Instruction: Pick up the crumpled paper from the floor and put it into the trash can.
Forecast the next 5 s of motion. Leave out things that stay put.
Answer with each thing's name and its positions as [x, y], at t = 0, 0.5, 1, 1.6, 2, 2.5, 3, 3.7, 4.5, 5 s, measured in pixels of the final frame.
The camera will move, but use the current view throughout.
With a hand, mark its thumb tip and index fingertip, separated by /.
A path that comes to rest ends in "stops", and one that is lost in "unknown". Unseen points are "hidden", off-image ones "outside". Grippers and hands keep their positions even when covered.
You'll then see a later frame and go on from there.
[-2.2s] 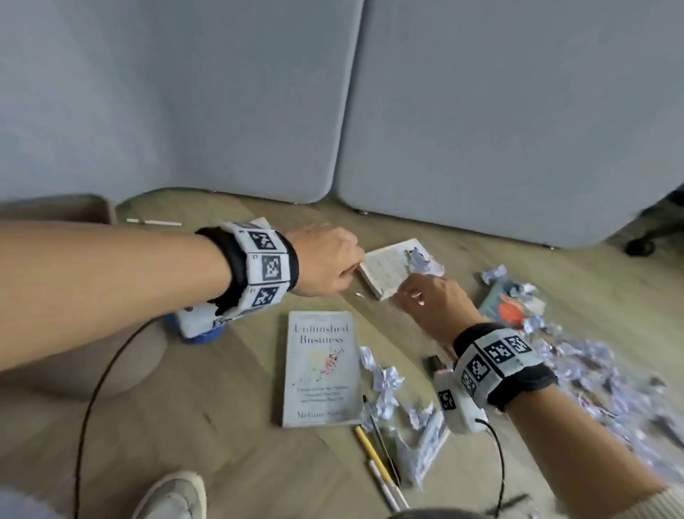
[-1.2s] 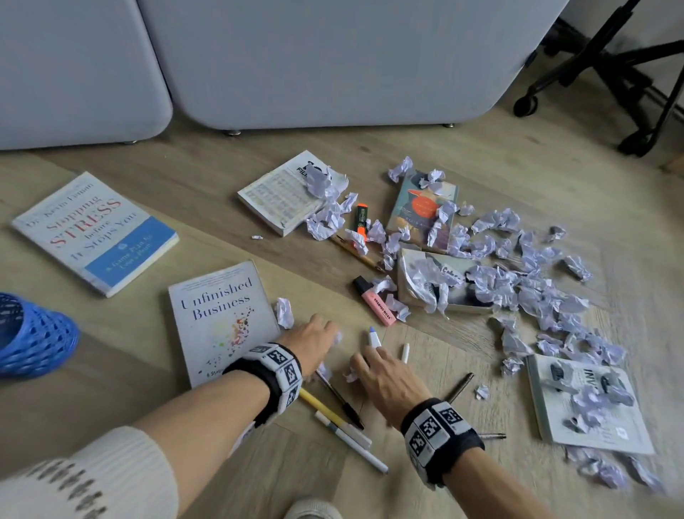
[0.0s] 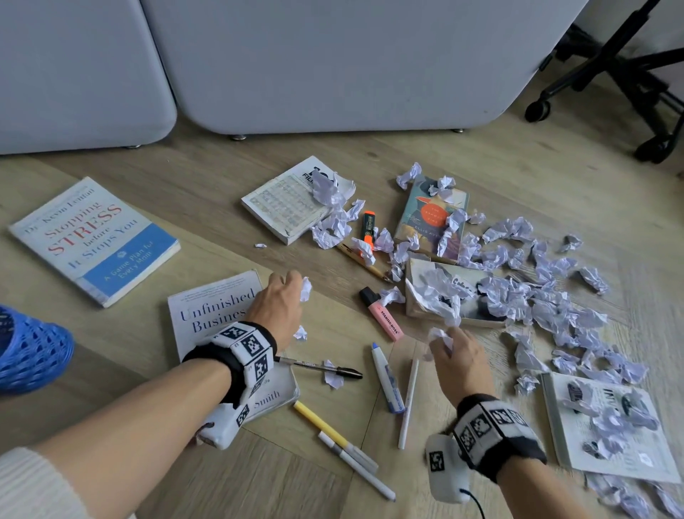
clear pen with black cap: [321, 367] [321, 367] [319, 412] [323, 408] stops
bunch of crumpled paper: [303, 289] [340, 352] [345, 360] [353, 379] [379, 290] [411, 300] [415, 301] [405, 279] outside hidden
bunch of crumpled paper: [439, 339] [510, 413] [531, 390] [514, 352] [448, 292] [468, 279] [482, 290] [463, 311] outside hidden
left hand: [293, 295]/[295, 288] [337, 355]/[339, 345] [344, 365]/[338, 360] [348, 372]/[341, 372] [374, 290]/[368, 286] [397, 301]/[401, 291] [404, 301]/[435, 269] [405, 270]/[402, 269] unknown
right hand: [434, 335]/[439, 346] [499, 403]/[515, 406] [526, 395]/[536, 390] [508, 360]/[518, 364] [443, 291]/[466, 295] [461, 290]/[471, 284] [476, 298]/[491, 294] [460, 298]/[460, 296] unknown

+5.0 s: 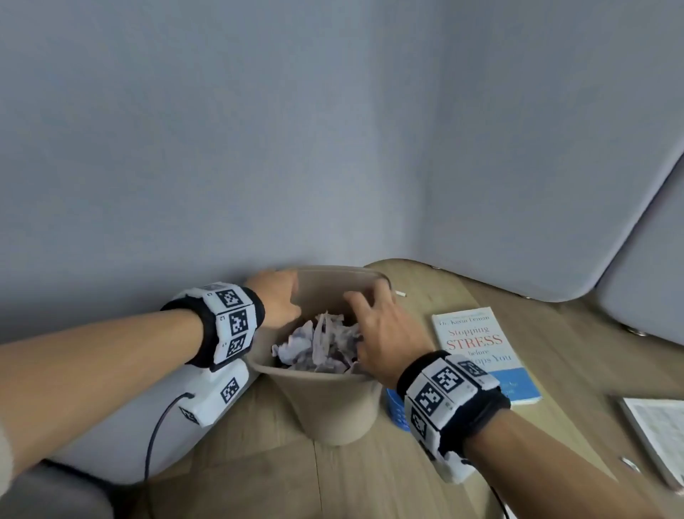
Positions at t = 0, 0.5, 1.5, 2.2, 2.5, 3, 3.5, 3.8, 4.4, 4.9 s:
beige trash can: [326, 358] [395, 308] [634, 310] stops
left hand: [294, 309]/[293, 292] [332, 215]/[330, 198] [647, 236]/[618, 222] outside outside outside outside/[666, 425] [681, 478]/[647, 443] outside outside
right hand: [363, 340]/[351, 295] [479, 275]/[486, 295] outside outside outside outside outside outside outside outside

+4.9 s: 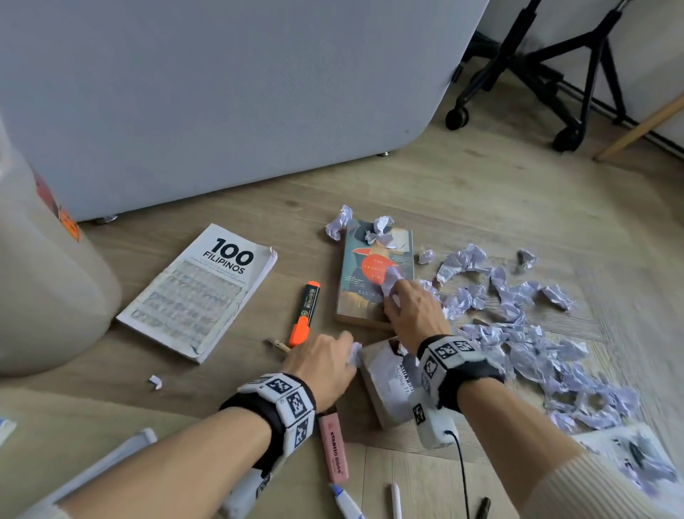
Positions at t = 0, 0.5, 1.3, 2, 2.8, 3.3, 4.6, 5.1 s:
dark paperback labeled Colored: [401, 380] [401, 380] [417, 417] [383, 403] stops
bunch of crumpled paper: [354, 352] [394, 358] [397, 389] [356, 341] outside outside hidden hidden
bunch of crumpled paper: [393, 282] [426, 306] [494, 353] [459, 350] outside outside hidden hidden
left hand: [359, 346]/[343, 351] [387, 365]/[402, 339] [389, 393]/[397, 367] [354, 357]/[356, 355] outside outside [16, 424]/[20, 382] outside/[24, 444]
right hand: [389, 295]/[395, 297] [418, 312]/[423, 286] [511, 339]/[518, 312] [455, 367]/[464, 381] outside outside [218, 425]/[169, 405] [206, 415]/[178, 420]

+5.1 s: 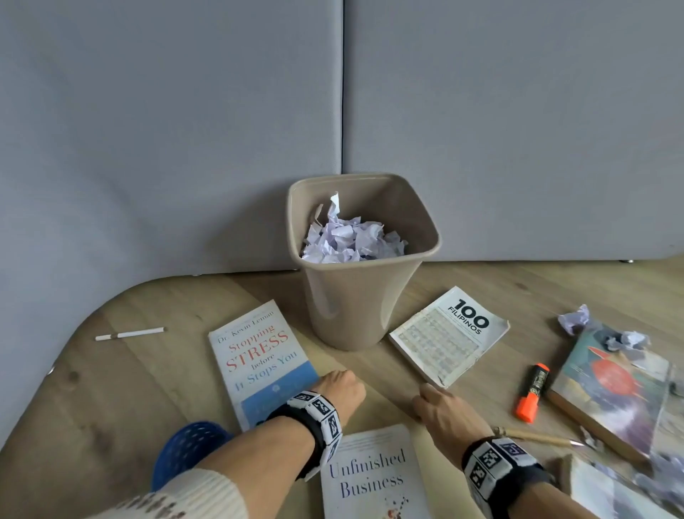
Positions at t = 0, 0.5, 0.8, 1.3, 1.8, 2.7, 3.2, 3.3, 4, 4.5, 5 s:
left hand: [334, 392]/[341, 395] [519, 385]/[524, 376] outside outside outside outside outside outside outside outside outside
right hand: [442, 439]/[427, 431] [551, 414]/[542, 413] outside outside outside outside outside outside outside outside outside

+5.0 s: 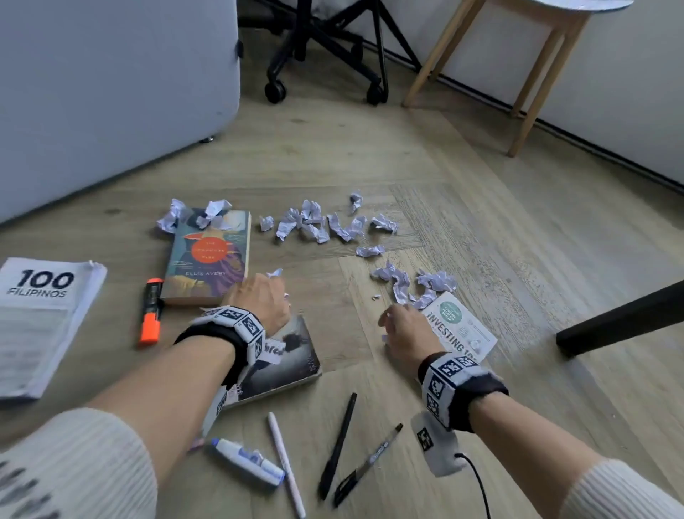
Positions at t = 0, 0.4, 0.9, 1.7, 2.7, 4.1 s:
bunch of crumpled paper: [276, 276] [186, 318] hidden hidden [279, 334] [385, 322]
bunch of crumpled paper: hidden [259, 290] [250, 300] [375, 292] [407, 279] [438, 277]
left hand: [279, 295]/[275, 291] [199, 319]/[173, 309] [228, 310]/[218, 299] [241, 286]/[251, 281] [285, 338]/[280, 329] [390, 335]/[388, 304]
right hand: [389, 325]/[383, 321] [269, 288]/[274, 281] [246, 309]/[254, 295] [370, 301]/[367, 305] [408, 281]/[413, 277] [433, 286]/[444, 277]

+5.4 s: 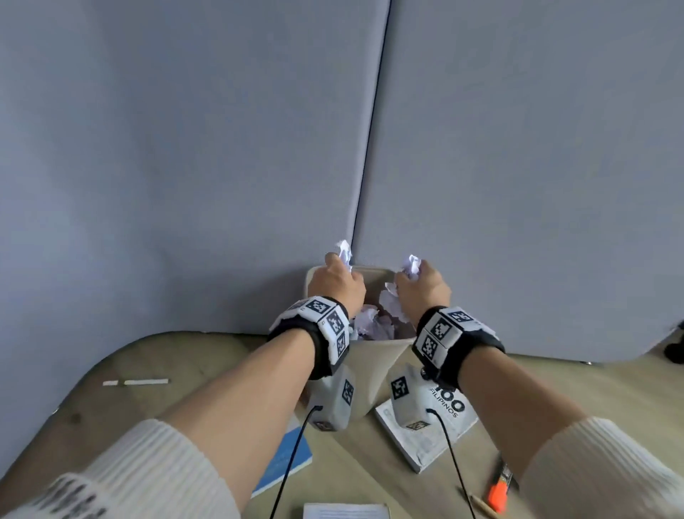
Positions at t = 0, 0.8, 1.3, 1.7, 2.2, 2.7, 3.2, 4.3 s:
left hand: [352, 268]/[338, 267] [573, 374]/[566, 379] outside outside outside outside outside outside
right hand: [399, 272]/[406, 276] [639, 435]/[638, 442] outside outside outside outside outside outside

